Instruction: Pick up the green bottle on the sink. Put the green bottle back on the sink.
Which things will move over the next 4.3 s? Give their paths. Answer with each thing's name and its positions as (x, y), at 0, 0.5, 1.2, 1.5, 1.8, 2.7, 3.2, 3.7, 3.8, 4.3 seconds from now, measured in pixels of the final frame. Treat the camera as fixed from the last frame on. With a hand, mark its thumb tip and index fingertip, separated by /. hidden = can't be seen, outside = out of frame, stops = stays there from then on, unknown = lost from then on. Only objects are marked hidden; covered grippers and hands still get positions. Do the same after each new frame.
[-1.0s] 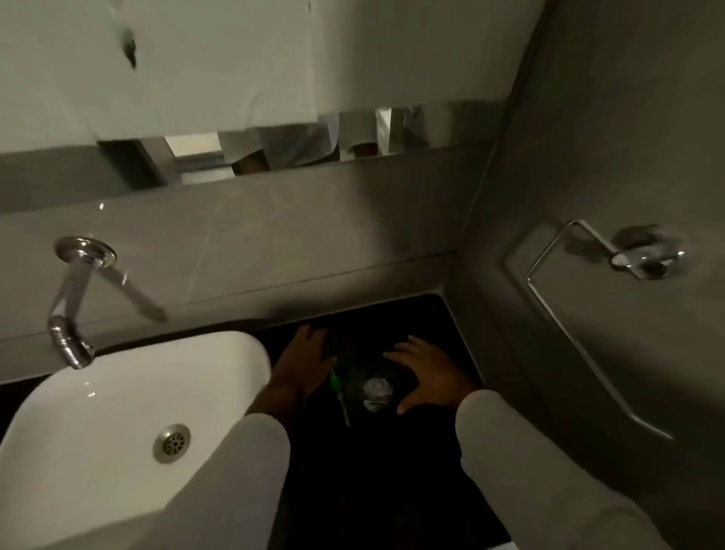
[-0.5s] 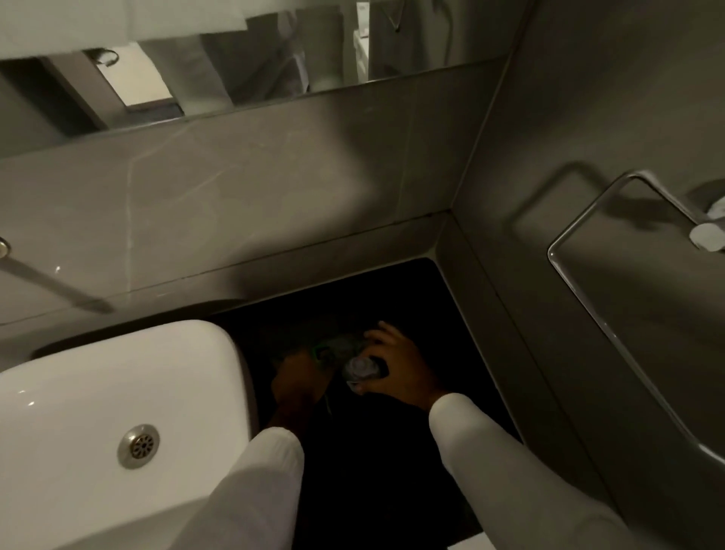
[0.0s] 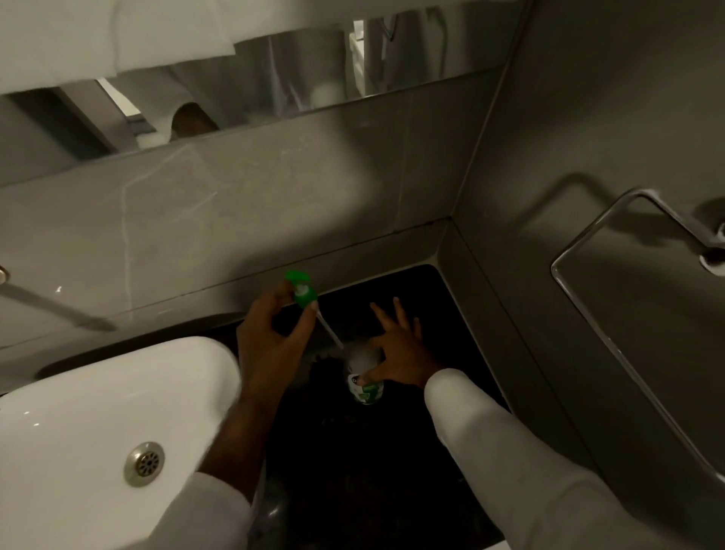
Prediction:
green pump head with dip tube: (302, 290) (332, 301) (359, 338) (358, 350) (363, 346) (362, 352) (356, 351) (363, 356) (366, 356) (365, 368)
left hand: (311, 306)/(296, 283) (336, 317)/(326, 294) (358, 354)/(359, 336) (370, 362)/(370, 345) (370, 369)/(337, 319) (361, 370)/(356, 335) (375, 359)/(350, 347) (373, 368)/(361, 357) (371, 369)/(362, 355) (371, 349)/(366, 345)
right hand: (361, 380)/(366, 361) (361, 383)/(363, 361) (360, 379)/(367, 338) (360, 379)/(371, 328) (360, 377)/(373, 332) (361, 381)/(366, 352) (356, 382)/(360, 355) (360, 384)/(367, 345) (362, 386)/(366, 349) (358, 388)/(361, 361)

